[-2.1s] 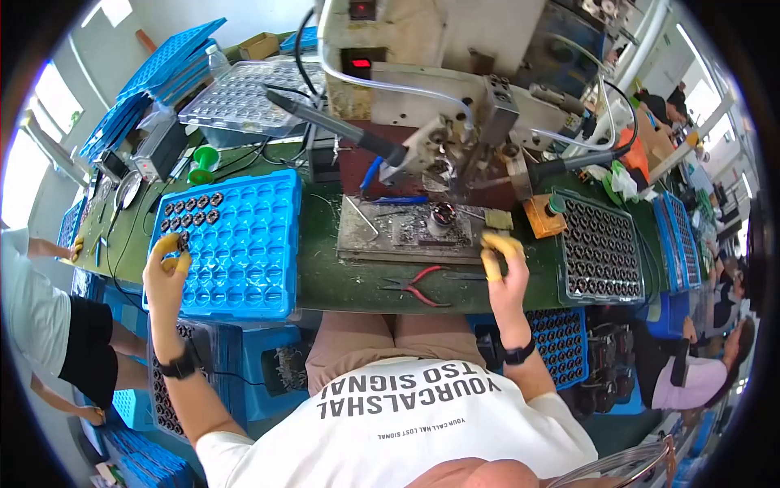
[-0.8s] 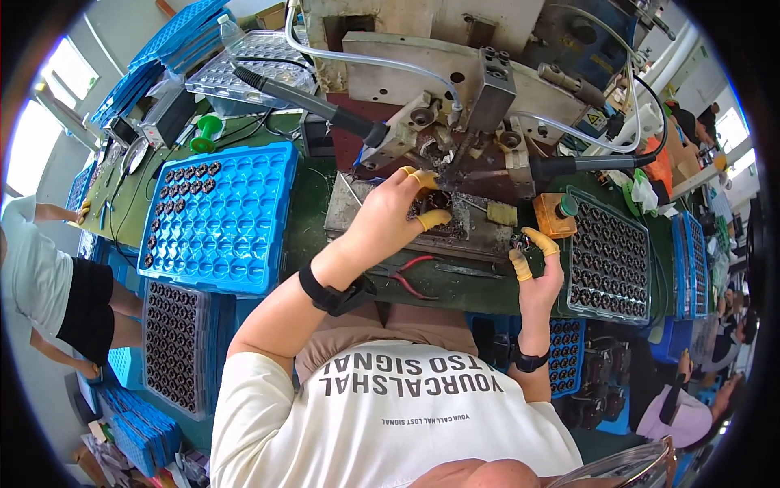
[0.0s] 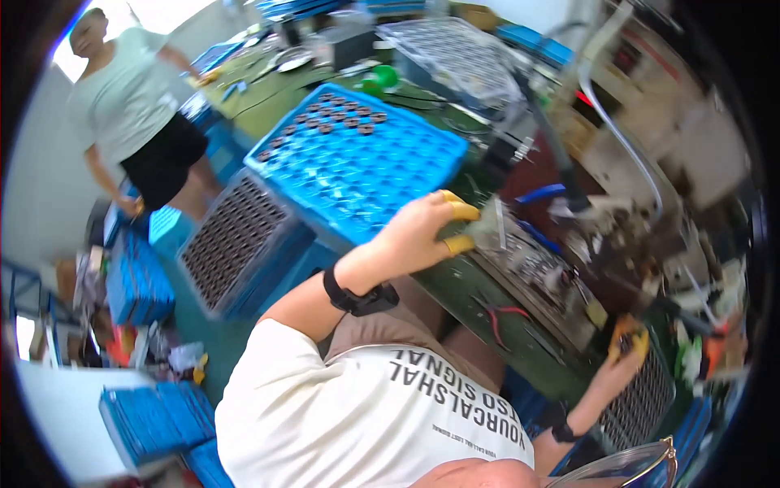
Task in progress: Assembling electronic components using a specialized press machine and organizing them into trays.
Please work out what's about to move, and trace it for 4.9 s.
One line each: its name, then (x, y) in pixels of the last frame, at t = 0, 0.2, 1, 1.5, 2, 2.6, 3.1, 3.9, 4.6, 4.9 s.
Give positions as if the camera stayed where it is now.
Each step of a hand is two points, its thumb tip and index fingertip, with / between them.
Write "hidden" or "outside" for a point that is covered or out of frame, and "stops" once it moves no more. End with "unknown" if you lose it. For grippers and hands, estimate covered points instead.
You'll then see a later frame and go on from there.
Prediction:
black ring-shaped component: (628, 342) (631, 337) (377, 233) stops
black ring-shaped component: hidden hidden hidden hidden hidden (554, 270) (558, 267) (618, 341) (623, 338) (626, 337)
black ring-shaped component: (264, 156) (264, 156) (254, 152) (369, 181) (371, 179) (356, 173) (360, 174) (560, 266) (560, 266) (561, 273)
left hand: (468, 245)/(476, 216) (309, 169)/(310, 157) (268, 152)/(257, 139) (390, 197)/(386, 165) (380, 188)/(372, 170) (356, 181)/(349, 162) (359, 183)/(351, 162) (555, 282)/(562, 249) (559, 286)/(564, 251) (508, 283)/(523, 232)
right hand: (619, 342)/(636, 336) (625, 339)/(641, 334) (385, 235)/(395, 223) (493, 275)/(494, 262) (578, 352)/(580, 342) (566, 326)/(571, 320) (549, 283)/(568, 272) (608, 341)/(625, 340) (614, 336)/(632, 335) (621, 337)/(637, 332)

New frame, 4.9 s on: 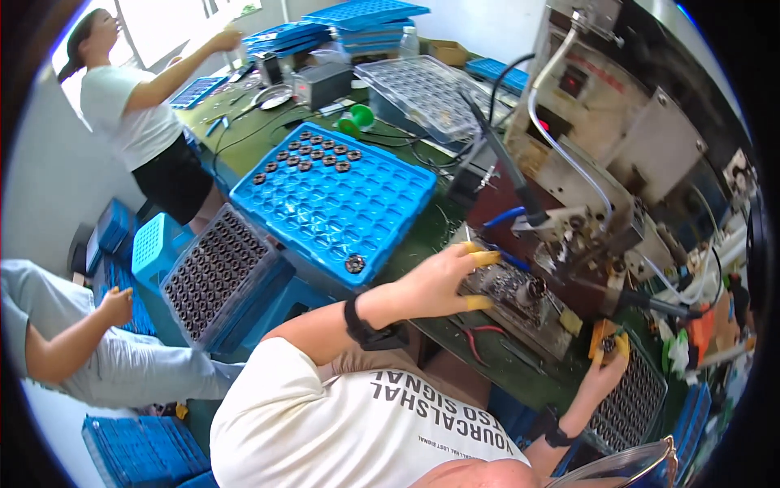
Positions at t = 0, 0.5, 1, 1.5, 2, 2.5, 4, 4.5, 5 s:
black ring-shaped component: (608, 345) (540, 364) (382, 237) (369, 244) stops
black ring-shaped component: (534, 289) hidden hidden hidden hidden hidden (613, 347) (608, 343) (546, 324)
black ring-shaped component: (260, 178) (262, 175) (266, 174) (269, 172) (351, 213) (368, 213) (534, 283) stops
left hand: (484, 303)/(495, 254) (264, 180)/(264, 168) (266, 183)/(265, 166) (276, 180)/(270, 165) (351, 227)/(349, 201) (363, 227)/(366, 202) (530, 300)/(536, 269) (529, 300)/(533, 271) (527, 302)/(540, 274)
right hand: (603, 345)/(619, 338) (530, 367)/(541, 345) (380, 245)/(391, 228) (389, 256)/(398, 237) (540, 363)/(543, 357) (528, 364)/(532, 358) (607, 345)/(623, 338) (598, 345)/(617, 337) (523, 328)/(550, 309)

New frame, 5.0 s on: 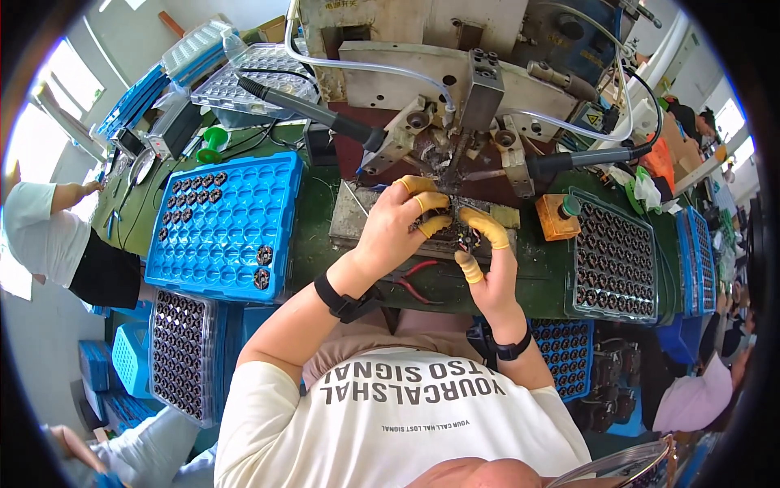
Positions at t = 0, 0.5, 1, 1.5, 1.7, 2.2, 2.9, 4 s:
black ring-shaped component: (469, 239) (502, 238) (560, 210) (563, 238) (461, 296) (276, 220) (269, 231) (269, 231)
black ring-shaped component: (186, 215) (186, 215) (186, 215) (186, 215) (186, 215) (190, 208) (158, 233) (304, 257)
left hand: (443, 224)/(439, 191) (441, 221)/(426, 195) (434, 233)/(410, 188) (210, 236)/(208, 226) (194, 223)/(189, 209) (204, 213)/(195, 201) (165, 235)/(160, 218) (314, 269)/(297, 246)
right hand: (452, 253)/(471, 219) (487, 244)/(507, 218) (557, 220)/(570, 201) (555, 244)/(560, 218) (456, 304)/(447, 274) (282, 230)/(280, 210) (402, 273)/(398, 261) (470, 286)/(471, 277)

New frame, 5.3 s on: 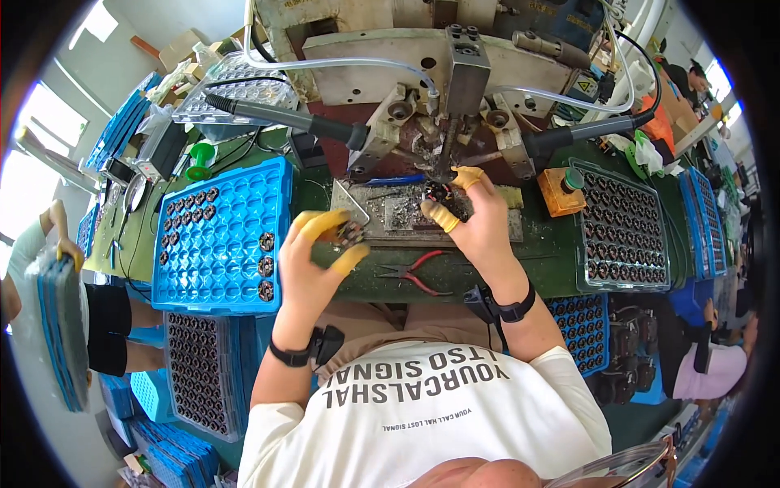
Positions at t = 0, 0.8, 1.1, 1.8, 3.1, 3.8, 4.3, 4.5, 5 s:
black ring-shaped component: (436, 193) (573, 193) (578, 198) (292, 215) (267, 219) stops
black ring-shaped component: (351, 232) (434, 193) (435, 196) (435, 196) (435, 196) (435, 196) (435, 196) (438, 192) (532, 218)
black ring-shaped component: (210, 212) (210, 212) (210, 212) (215, 206) (295, 251) (300, 252) (304, 253) (309, 255) (430, 195)
left hand: (364, 248)/(345, 217) (445, 214)/(423, 174) (398, 253)/(383, 209) (222, 213)/(214, 201) (306, 267)/(291, 237) (311, 265)/(296, 239) (314, 267)/(298, 242) (318, 266)/(302, 240) (440, 211)/(423, 174)
right hand: (427, 205)/(450, 176) (564, 196)/(577, 183) (569, 201)/(583, 186) (285, 234)/(286, 212) (501, 261)/(505, 249) (493, 264)/(499, 250) (452, 229)/(470, 199) (427, 209)/(448, 178) (518, 225)/(538, 204)

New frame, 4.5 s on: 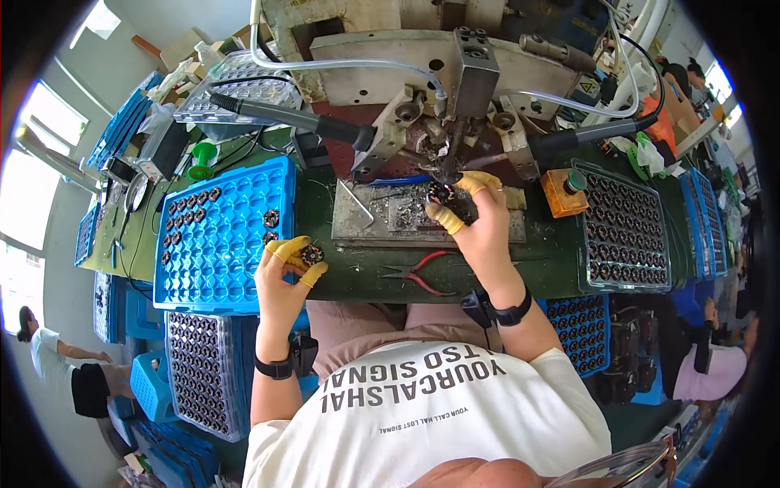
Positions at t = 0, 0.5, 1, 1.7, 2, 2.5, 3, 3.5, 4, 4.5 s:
black ring-shaped component: (441, 193) (535, 218) (569, 198) (541, 230) (338, 257) (286, 188) (280, 193) stops
black ring-shaped component: (312, 255) (433, 195) (440, 195) hidden hidden hidden hidden hidden hidden (444, 194)
black ring-shaped component: (200, 215) (200, 215) (200, 215) (205, 209) (206, 208) (196, 217) (251, 265) (268, 244) (259, 259) (264, 252)
left hand: (321, 266)/(305, 240) (443, 212)/(426, 175) (450, 212)/(431, 177) (222, 223)/(218, 210) (213, 213)/(203, 205) (207, 232)/(192, 210) (283, 257)/(261, 236) (300, 238)/(274, 221) (285, 249)/(260, 234) (277, 256)/(256, 243)
right hand: (430, 209)/(451, 179) (520, 225)/(540, 205) (559, 202)/(576, 188) (531, 240)/(537, 213) (347, 273)/(339, 244) (285, 192)/(284, 175) (425, 263)/(423, 252) (511, 252)/(506, 243) (506, 262)/(501, 253) (460, 224)/(476, 196)

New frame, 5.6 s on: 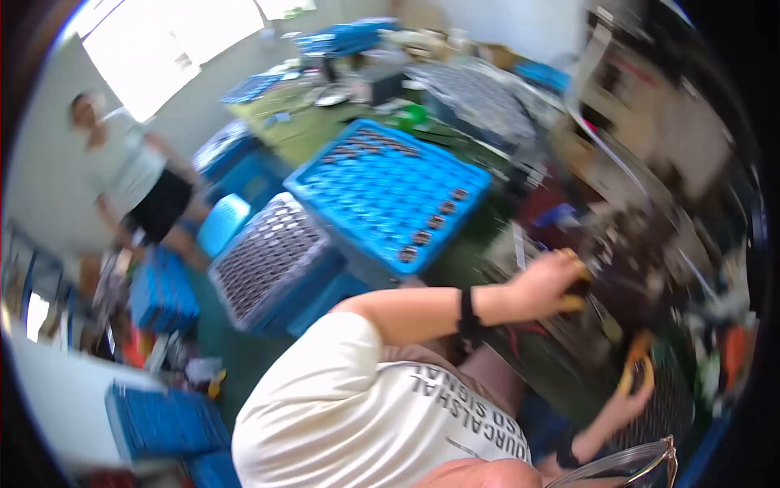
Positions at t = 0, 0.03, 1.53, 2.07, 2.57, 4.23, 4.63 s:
black ring-shaped component: (639, 372) (634, 377) (449, 267) (463, 182) (440, 177) (455, 180) (455, 180)
black ring-shaped component: (585, 278) (574, 282) hidden hidden hidden (563, 282) (618, 344)
black ring-shaped component: (330, 160) (330, 160) (330, 160) (317, 163) (351, 172) (466, 256) (560, 277)
left hand: (577, 304)/(579, 277) (573, 305)/(576, 277) (323, 167)/(324, 155) (325, 169)/(326, 157) (363, 182)/(362, 163) (456, 271)/(465, 243) (557, 294)/(565, 262)
right hand: (630, 367)/(646, 359) (629, 366)/(645, 359) (461, 289)/(469, 262) (469, 185)/(473, 175) (453, 201)/(451, 186) (554, 291)/(582, 278) (608, 343)/(629, 339)

